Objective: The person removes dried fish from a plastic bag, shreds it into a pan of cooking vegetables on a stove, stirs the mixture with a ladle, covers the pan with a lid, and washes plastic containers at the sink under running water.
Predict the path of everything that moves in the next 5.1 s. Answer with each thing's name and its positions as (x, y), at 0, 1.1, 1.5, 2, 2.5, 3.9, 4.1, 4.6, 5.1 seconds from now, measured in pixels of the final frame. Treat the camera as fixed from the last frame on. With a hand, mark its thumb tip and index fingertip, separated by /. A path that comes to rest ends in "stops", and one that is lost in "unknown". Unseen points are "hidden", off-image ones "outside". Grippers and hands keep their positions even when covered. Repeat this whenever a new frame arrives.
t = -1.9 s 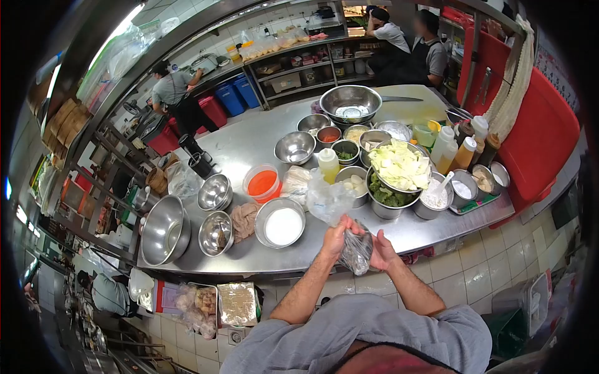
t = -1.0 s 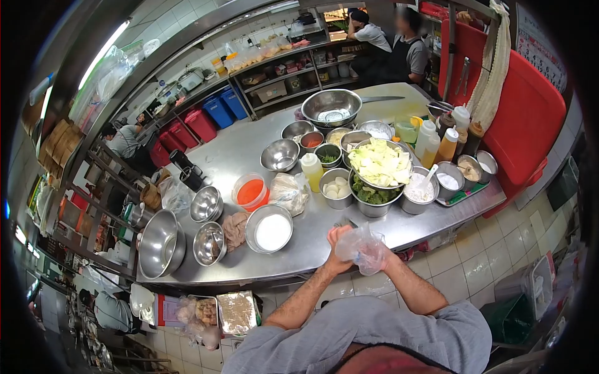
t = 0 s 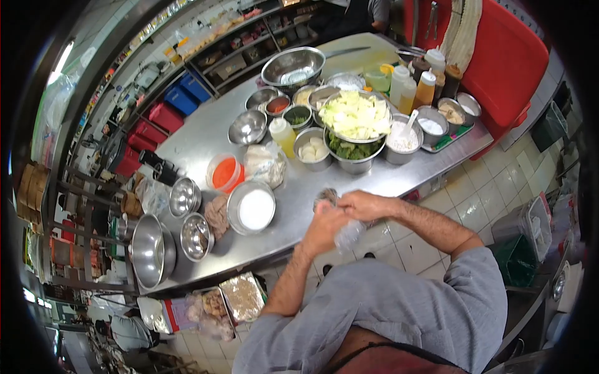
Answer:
small plastic bag of dried fish: (332, 208) (335, 192) (337, 185) (331, 186) (328, 189) (331, 197) (334, 198) (336, 196) (314, 192)
left hand: (349, 231)/(352, 221) (334, 188)/(329, 179) (330, 179)/(328, 176) (331, 177)/(329, 175) (326, 174)/(324, 170) (323, 177)/(324, 173) (326, 182)/(326, 178) (327, 183)/(323, 178) (294, 176)/(285, 167)
right hand: (349, 213)/(346, 210) (336, 185)/(323, 176) (334, 179)/(333, 165) (334, 173)/(329, 168) (333, 172)/(329, 167) (326, 177)/(328, 176) (323, 175)/(325, 174) (320, 171)/(325, 173) (308, 178)/(306, 168)

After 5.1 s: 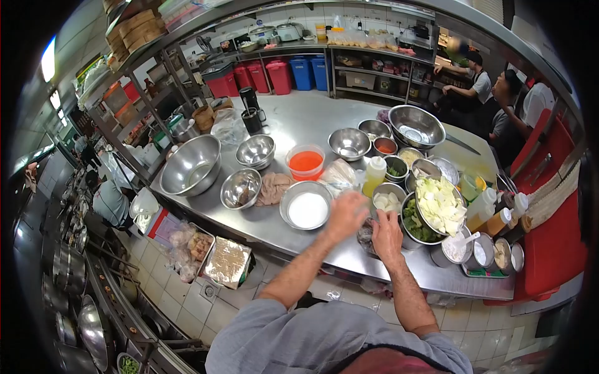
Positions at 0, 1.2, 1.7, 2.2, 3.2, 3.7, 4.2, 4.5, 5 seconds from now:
larger clear plastic bag: hidden hidden hidden hidden outside outside outside (292, 100) (402, 329)

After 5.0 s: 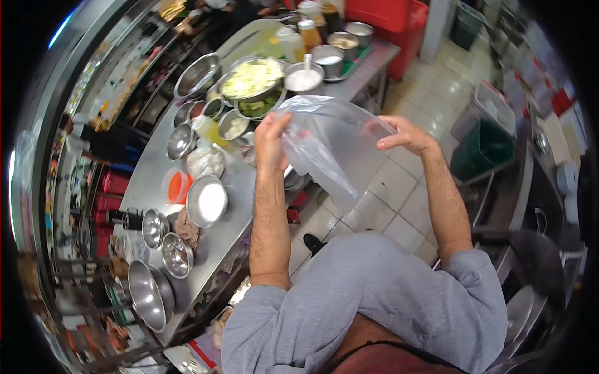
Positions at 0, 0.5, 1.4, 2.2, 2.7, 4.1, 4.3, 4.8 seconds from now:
small plastic bag of dried fish: (261, 150) (261, 150) (261, 150) (252, 153) (334, 153) (380, 163) (382, 192) (345, 152)
larger clear plastic bag: (328, 145) (429, 193) (395, 184) (319, 193) (331, 164) (397, 128) (398, 165) (354, 137)
left hand: (292, 117)/(291, 117) (381, 172)/(373, 148) (373, 169)/(380, 167) (313, 214)/(303, 195) (321, 181)/(309, 157) (396, 172)/(390, 131) (391, 187)/(386, 171) (344, 142)/(342, 145)
right hand: (379, 144)/(368, 132) (430, 177)/(430, 187) (412, 187)/(414, 187) (268, 161)/(248, 145) (340, 153)/(336, 142) (383, 165)/(383, 156) (384, 178)/(384, 175) (427, 175)/(430, 171)

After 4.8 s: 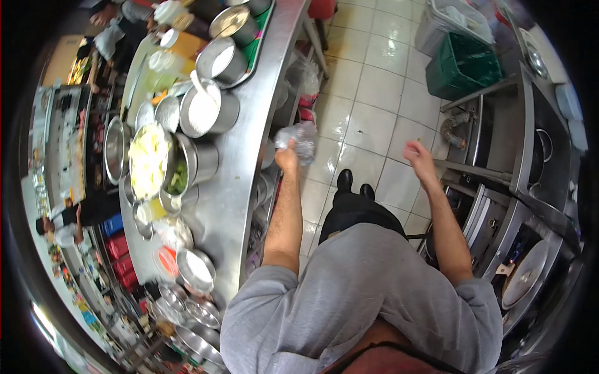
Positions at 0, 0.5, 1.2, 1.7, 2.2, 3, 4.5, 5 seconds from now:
larger clear plastic bag: (297, 142) (286, 98) (361, 111) hidden hidden hidden hidden hidden
long steel ladle with dark handle: hidden hidden (481, 314) (465, 341) (446, 369) (491, 322) (500, 289) (500, 289)
round metal pan lid: (525, 275) (525, 275) (525, 275) (523, 277) (504, 310) (475, 326) stops
left hand: (292, 139)/(291, 142) (292, 108)/(292, 110) (439, 133)/(433, 119) (525, 291)/(530, 280) (506, 324)/(506, 320) (477, 331)/(483, 327) (510, 312)/(518, 302) outside
right hand: (405, 153)/(407, 142) (456, 228)/(467, 222) (467, 308)/(472, 319) (437, 343)/(444, 347) (426, 357)/(430, 366) (467, 346)/(473, 344) (421, 370)/(420, 373) (203, 319)/(203, 324)

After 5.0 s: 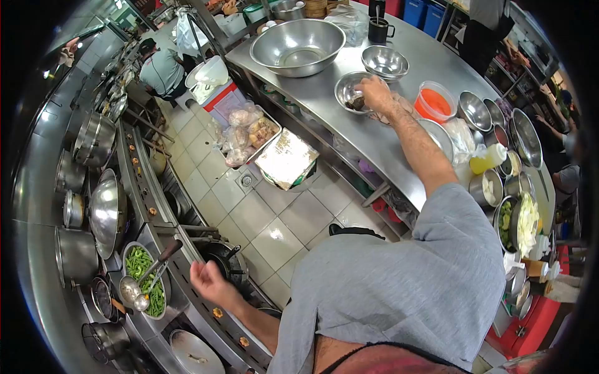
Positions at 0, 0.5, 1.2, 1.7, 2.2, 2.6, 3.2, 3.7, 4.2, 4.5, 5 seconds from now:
piece of dried fish: (357, 101) (363, 97) (225, 331) outside outside outside outside outside outside outside outside
left hand: (209, 264)/(195, 262) (284, 204)/(275, 195) (227, 340)/(221, 333) outside outside outside outside outside outside outside outside
right hand: (366, 98)/(357, 90) (371, 95)/(369, 92) (233, 325)/(231, 324) outside outside outside outside outside outside outside outside

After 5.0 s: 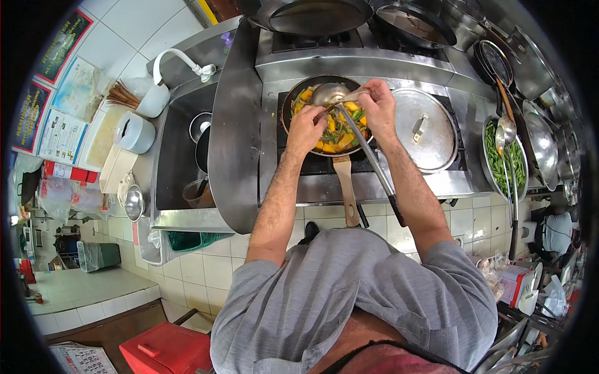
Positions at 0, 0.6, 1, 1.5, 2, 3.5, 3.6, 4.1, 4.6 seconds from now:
piece of dried fish: (337, 103) (346, 112) (344, 120) (338, 118) (330, 113) (319, 125) (322, 124) (335, 128) (318, 125)
left hand: (326, 118)/(322, 110) (345, 118)/(342, 111) (341, 124)/(343, 121) (328, 120)/(335, 116) (324, 119)/(324, 114) (316, 124)/(316, 119) (319, 124)/(319, 119) (334, 129)/(331, 122) (314, 109)/(315, 109)
right hand: (360, 95)/(362, 86) (354, 113)/(351, 101) (347, 120)/(344, 118) (345, 115)/(345, 113) (343, 118)/(340, 110) (343, 125)/(342, 116) (337, 124)/(334, 112) (335, 124)/(335, 123) (347, 118)/(346, 117)

